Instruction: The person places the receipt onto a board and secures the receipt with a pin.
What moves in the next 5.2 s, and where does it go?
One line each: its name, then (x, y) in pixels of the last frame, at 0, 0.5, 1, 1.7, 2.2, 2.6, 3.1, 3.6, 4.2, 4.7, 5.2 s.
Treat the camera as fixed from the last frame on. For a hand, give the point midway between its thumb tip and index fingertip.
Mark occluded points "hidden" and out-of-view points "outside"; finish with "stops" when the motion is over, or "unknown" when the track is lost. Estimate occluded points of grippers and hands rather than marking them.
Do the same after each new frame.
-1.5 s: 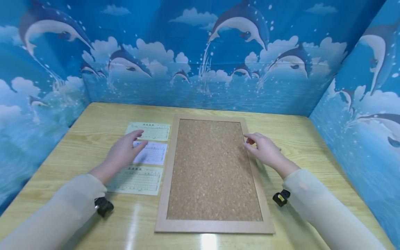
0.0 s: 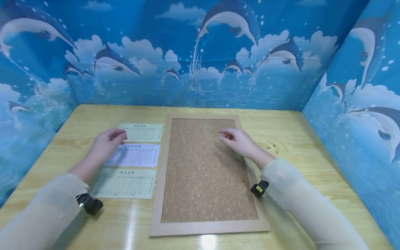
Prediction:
left hand: (125, 131) (123, 129) (122, 129) (116, 138) (112, 145) (108, 149) (100, 159) (97, 165) (101, 175) (103, 176) (104, 178)
right hand: (219, 135) (214, 134) (206, 135) (190, 144) (179, 152) (172, 156) (165, 163) (159, 169) (155, 172) (155, 177) (156, 176)

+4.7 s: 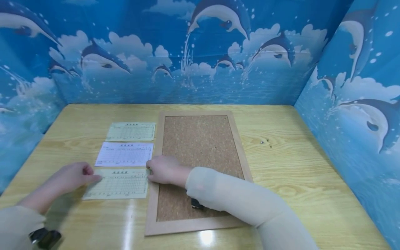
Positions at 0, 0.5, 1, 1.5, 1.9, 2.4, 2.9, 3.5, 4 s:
pale green paper receipt: (118, 183) (118, 183) (116, 183) (117, 185) (114, 187) (109, 184) (107, 179) (115, 177) (128, 173)
left hand: (95, 177) (95, 179) (95, 180) (96, 181) (93, 182) (87, 175) (81, 175) (89, 172) (100, 170)
right hand: (148, 176) (150, 175) (147, 175) (144, 175) (143, 176) (140, 177) (138, 170) (149, 172) (159, 165)

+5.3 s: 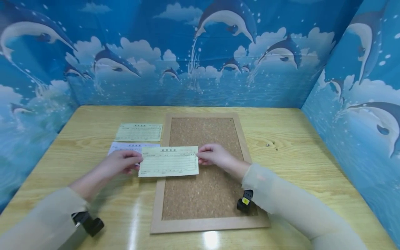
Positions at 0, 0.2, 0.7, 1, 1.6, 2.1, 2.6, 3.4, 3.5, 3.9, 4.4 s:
pale green paper receipt: (169, 161) (174, 159) (181, 156) (186, 155) (193, 149) (198, 146) (200, 143) (201, 138) (202, 138) stops
left hand: (143, 159) (146, 158) (155, 155) (160, 153) (168, 147) (173, 143) (176, 141) (179, 136) (179, 135) stops
right hand: (196, 155) (200, 154) (208, 151) (211, 150) (218, 145) (221, 141) (222, 138) (223, 133) stops

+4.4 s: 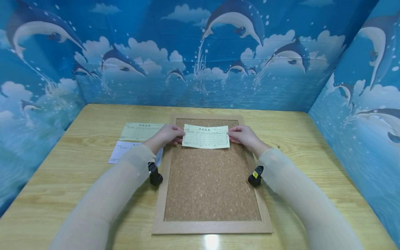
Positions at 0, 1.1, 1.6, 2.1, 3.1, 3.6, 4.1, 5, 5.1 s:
left hand: (184, 133) (183, 133) (196, 141) unknown
right hand: (228, 132) (227, 131) (221, 139) (217, 143) unknown

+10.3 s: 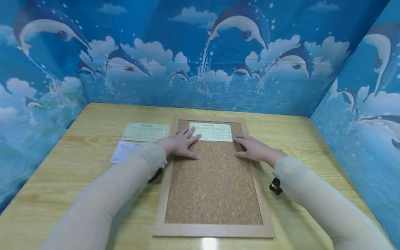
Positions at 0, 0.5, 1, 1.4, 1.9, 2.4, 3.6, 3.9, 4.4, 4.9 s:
right hand: (233, 146) (237, 147) (242, 148) (244, 149) (250, 149) (254, 149) (267, 148) (271, 148) (276, 147) (281, 147)

